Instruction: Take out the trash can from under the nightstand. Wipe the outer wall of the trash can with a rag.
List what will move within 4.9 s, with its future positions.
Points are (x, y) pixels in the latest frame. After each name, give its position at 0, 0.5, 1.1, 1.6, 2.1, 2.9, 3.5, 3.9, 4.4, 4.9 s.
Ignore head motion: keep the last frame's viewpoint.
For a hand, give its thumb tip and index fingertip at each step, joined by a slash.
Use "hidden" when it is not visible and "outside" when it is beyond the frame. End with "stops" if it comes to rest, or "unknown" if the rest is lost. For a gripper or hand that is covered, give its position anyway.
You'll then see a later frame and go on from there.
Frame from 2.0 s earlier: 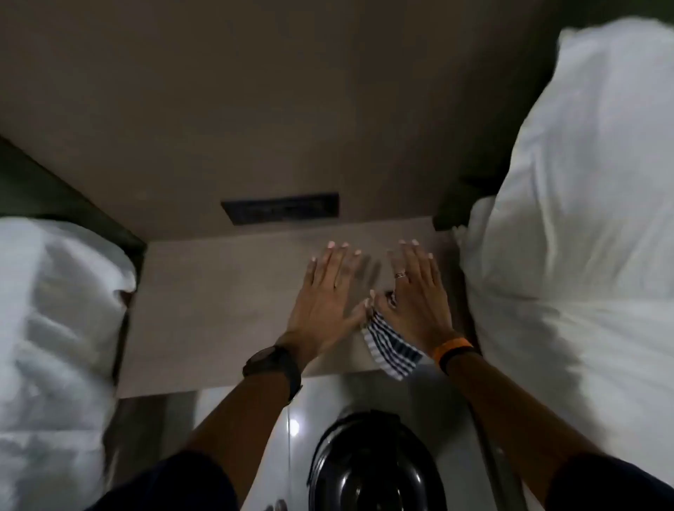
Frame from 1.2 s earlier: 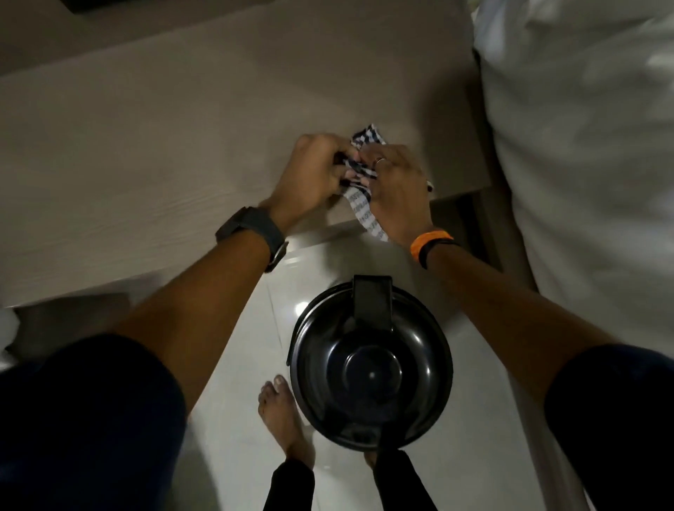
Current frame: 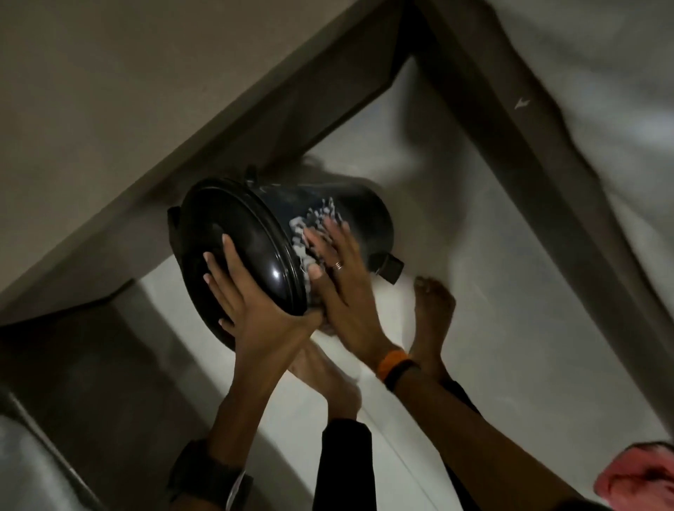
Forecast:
black and white checkered rag: (314, 237) (308, 256) (348, 257) (319, 257) (350, 266) (335, 255) (368, 245) (403, 270) (367, 262) (346, 268)
dark pedal trash can with lid: (279, 251) (274, 254) (279, 273) (276, 296) (282, 302) (296, 302) (306, 291) (311, 281) (310, 258) (298, 291)
left hand: (325, 300)/(230, 235) (313, 303)/(216, 235) (317, 310)/(233, 251) (299, 365)/(216, 292) (303, 359)/(234, 297) (338, 372)/(284, 300) (345, 352)/(308, 269) (359, 328)/(325, 237) (342, 307)/(274, 205) (309, 309)/(241, 236)
right hand: (311, 260)/(304, 222) (323, 254)/(331, 222) (352, 227)/(347, 210) (315, 231)/(305, 211) (342, 243)/(333, 227) (325, 233)/(320, 228) (356, 220)/(351, 226) (409, 246)/(407, 239) (364, 252)/(375, 224) (357, 247)/(351, 229)

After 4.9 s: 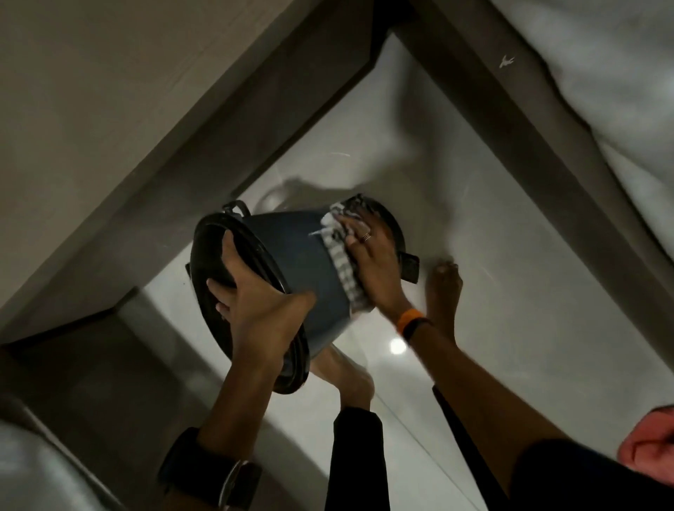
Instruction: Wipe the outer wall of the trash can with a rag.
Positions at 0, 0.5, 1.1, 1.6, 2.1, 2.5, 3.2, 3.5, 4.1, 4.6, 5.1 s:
black and white checkered rag: (342, 253) (358, 244) (377, 212) (390, 238) (334, 215) (307, 199) (293, 181) (330, 204) (313, 238) (320, 235) (313, 185)
dark pedal trash can with lid: (295, 279) (303, 273) (308, 218) (307, 222) (277, 258) (271, 240) (276, 237) (281, 237) (300, 268) (302, 253) (299, 249)
left hand: (307, 295)/(231, 228) (357, 304)/(286, 232) (369, 257)/(303, 157) (352, 278)/(280, 180) (285, 268)/(209, 198) (304, 288)/(222, 200) (329, 302)/(273, 218) (342, 291)/(280, 208) (307, 293)/(233, 210) (286, 218)/(227, 184) (336, 270)/(263, 190)
right hand: (352, 231)/(344, 214) (362, 224)/(353, 206) (388, 189)/(386, 182) (388, 229)/(390, 210) (338, 203)/(330, 189) (310, 184)/(302, 169) (271, 151)/(258, 159) (331, 222)/(322, 187) (315, 253)/(308, 219) (304, 268)/(306, 222) (304, 209)/(299, 172)

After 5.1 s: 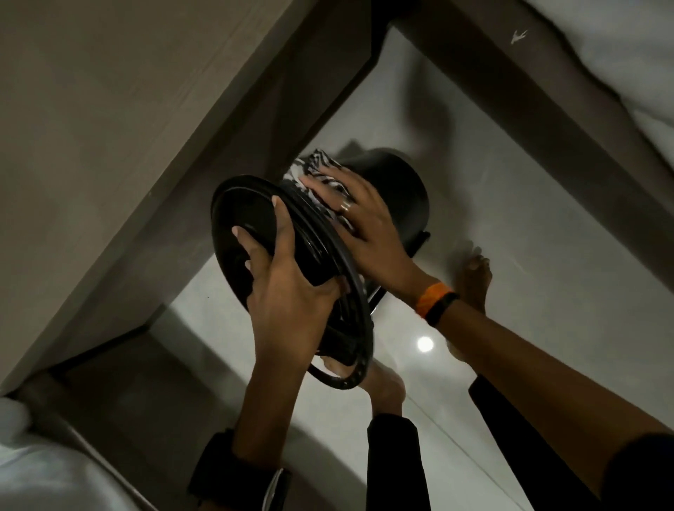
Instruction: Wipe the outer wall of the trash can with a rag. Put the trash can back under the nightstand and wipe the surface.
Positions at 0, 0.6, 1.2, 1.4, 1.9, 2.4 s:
black and white checkered rag: (324, 188) (343, 197) (362, 205) (405, 188) (388, 140) (354, 48)
dark pedal trash can with lid: (316, 253) (312, 228) (321, 223) (314, 228) (359, 237) (348, 244)
left hand: (355, 272)/(275, 197) (331, 244)/(260, 174) (358, 255)/(274, 170) (357, 258)/(278, 172) (451, 306)/(418, 225) (326, 189)/(250, 128)
right hand: (318, 213)/(310, 175) (323, 257)/(325, 207) (343, 260)/(363, 208) (399, 215)/(413, 184) (452, 223)/(447, 228) (390, 73)/(355, 21)

